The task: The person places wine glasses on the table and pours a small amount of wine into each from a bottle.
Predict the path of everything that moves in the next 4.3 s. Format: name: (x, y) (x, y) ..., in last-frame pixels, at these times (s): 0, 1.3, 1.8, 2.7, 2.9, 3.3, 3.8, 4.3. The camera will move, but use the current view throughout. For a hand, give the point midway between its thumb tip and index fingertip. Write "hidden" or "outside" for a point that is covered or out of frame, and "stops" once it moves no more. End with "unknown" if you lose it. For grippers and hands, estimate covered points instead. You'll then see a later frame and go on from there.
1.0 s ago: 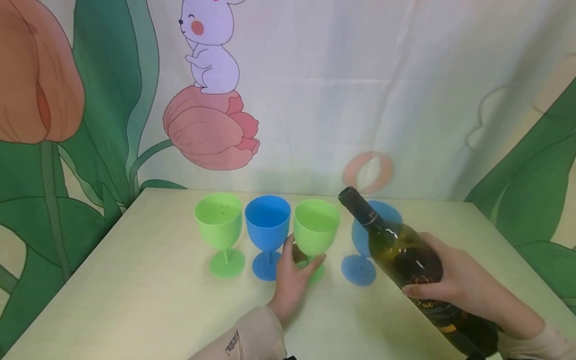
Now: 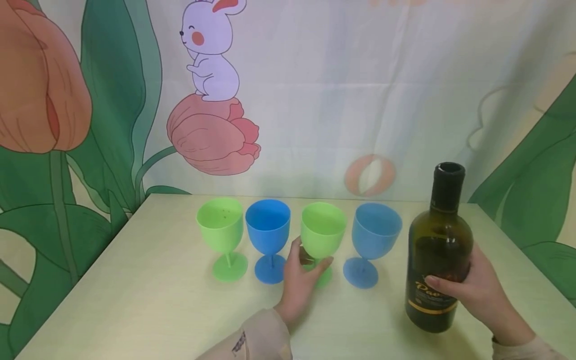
dark green wine bottle: (438, 256) (427, 266) (430, 263) (438, 261) stops
green plastic goblet: (322, 241) (332, 240) stops
left hand: (319, 240) (328, 238) (322, 244) (312, 262) (302, 260) (274, 252) (263, 248) (266, 244)
right hand: (420, 249) (411, 258) (413, 257) (420, 259) stops

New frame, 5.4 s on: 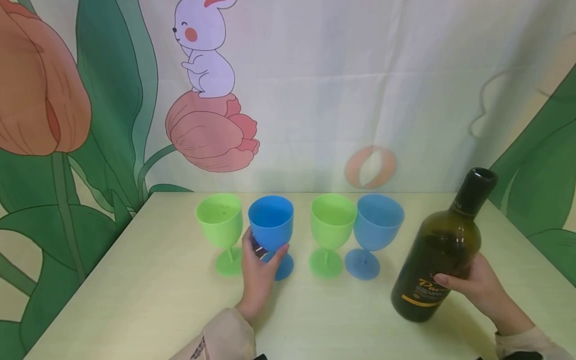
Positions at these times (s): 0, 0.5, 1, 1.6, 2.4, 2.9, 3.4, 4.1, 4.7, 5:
dark green wine bottle: (442, 251) (442, 251) (442, 251) (442, 252) (442, 251) (441, 252) (442, 253) (442, 254) (452, 254) (457, 256)
bright blue plastic goblet: (272, 235) (276, 240) (284, 247) (296, 260) (316, 270) (328, 273) (343, 274) (356, 272) (361, 271) (362, 270)
left hand: (273, 230) (277, 234) (284, 242) (295, 252) (313, 260) (323, 262) (336, 262) (348, 261) (353, 261) unknown
right hand: (422, 251) (422, 251) (422, 251) (423, 251) (423, 252) (422, 252) (422, 252) (423, 252) (433, 251) (437, 252)

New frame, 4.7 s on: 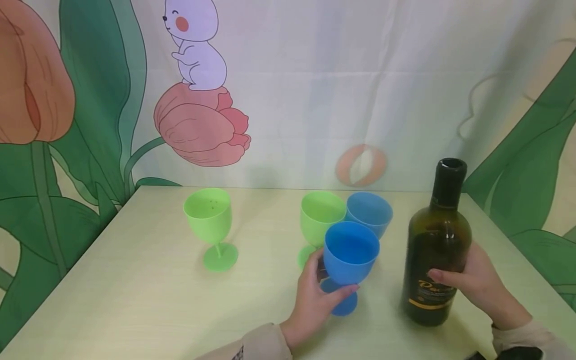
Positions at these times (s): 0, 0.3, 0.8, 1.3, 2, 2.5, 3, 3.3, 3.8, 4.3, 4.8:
dark green wine bottle: (436, 250) (441, 252) (444, 257) (445, 268) (450, 274) (456, 272) (463, 269) (464, 265) (464, 260) (465, 256) (467, 254)
right hand: (419, 248) (423, 248) (423, 249) (418, 256) (420, 260) (428, 262) (435, 260) (436, 259) (440, 257) stops

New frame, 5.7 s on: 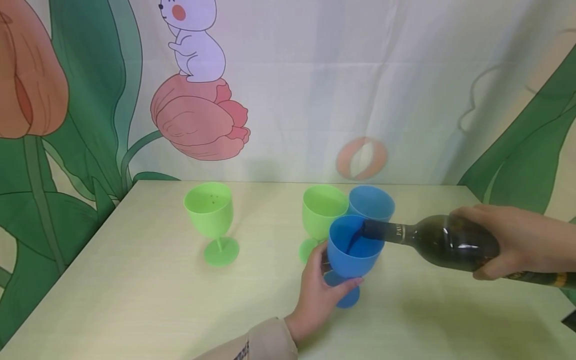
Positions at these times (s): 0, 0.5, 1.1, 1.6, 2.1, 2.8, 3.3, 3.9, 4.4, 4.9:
dark green wine bottle: (468, 245) (469, 245) (469, 248) (469, 252) (471, 261) (469, 266) (458, 262) (445, 251) (441, 242) (436, 240)
right hand: (444, 246) (444, 248) (443, 246) (441, 248) (443, 254) (438, 253) (431, 252) (426, 239) (424, 237) (420, 236)

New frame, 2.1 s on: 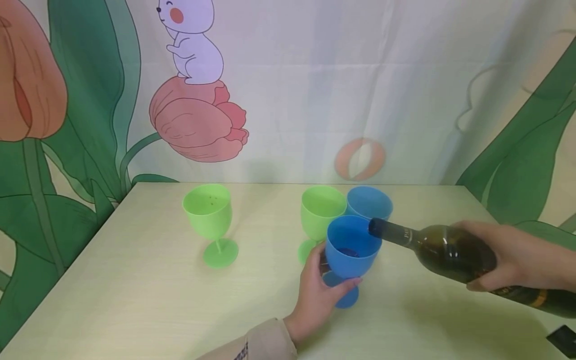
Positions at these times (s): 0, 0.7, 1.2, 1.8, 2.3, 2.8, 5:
dark green wine bottle: (469, 259) (467, 264) (455, 260) (443, 249) (439, 241) (434, 239) (445, 236)
left hand: (343, 250) (343, 249) (342, 249) (342, 249) (342, 248) (335, 250) (205, 219)
right hand: (441, 252) (436, 252) (429, 250) (424, 238) (422, 236) (418, 235) (426, 235)

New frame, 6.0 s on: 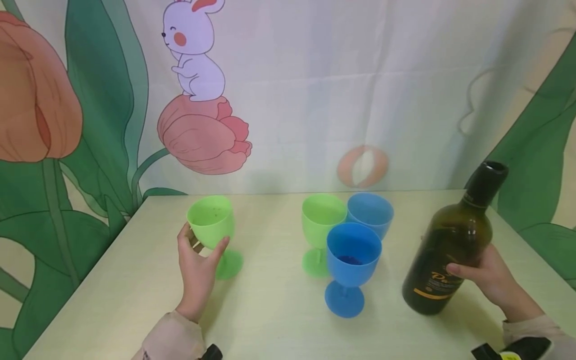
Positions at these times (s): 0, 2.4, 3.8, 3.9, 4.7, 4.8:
dark green wine bottle: (453, 245) hidden (444, 256) (442, 259) (433, 272) (432, 274)
green plastic goblet: (213, 232) (274, 260) (297, 271) stops
left hand: (217, 225) (271, 249) (292, 256) (293, 257) stops

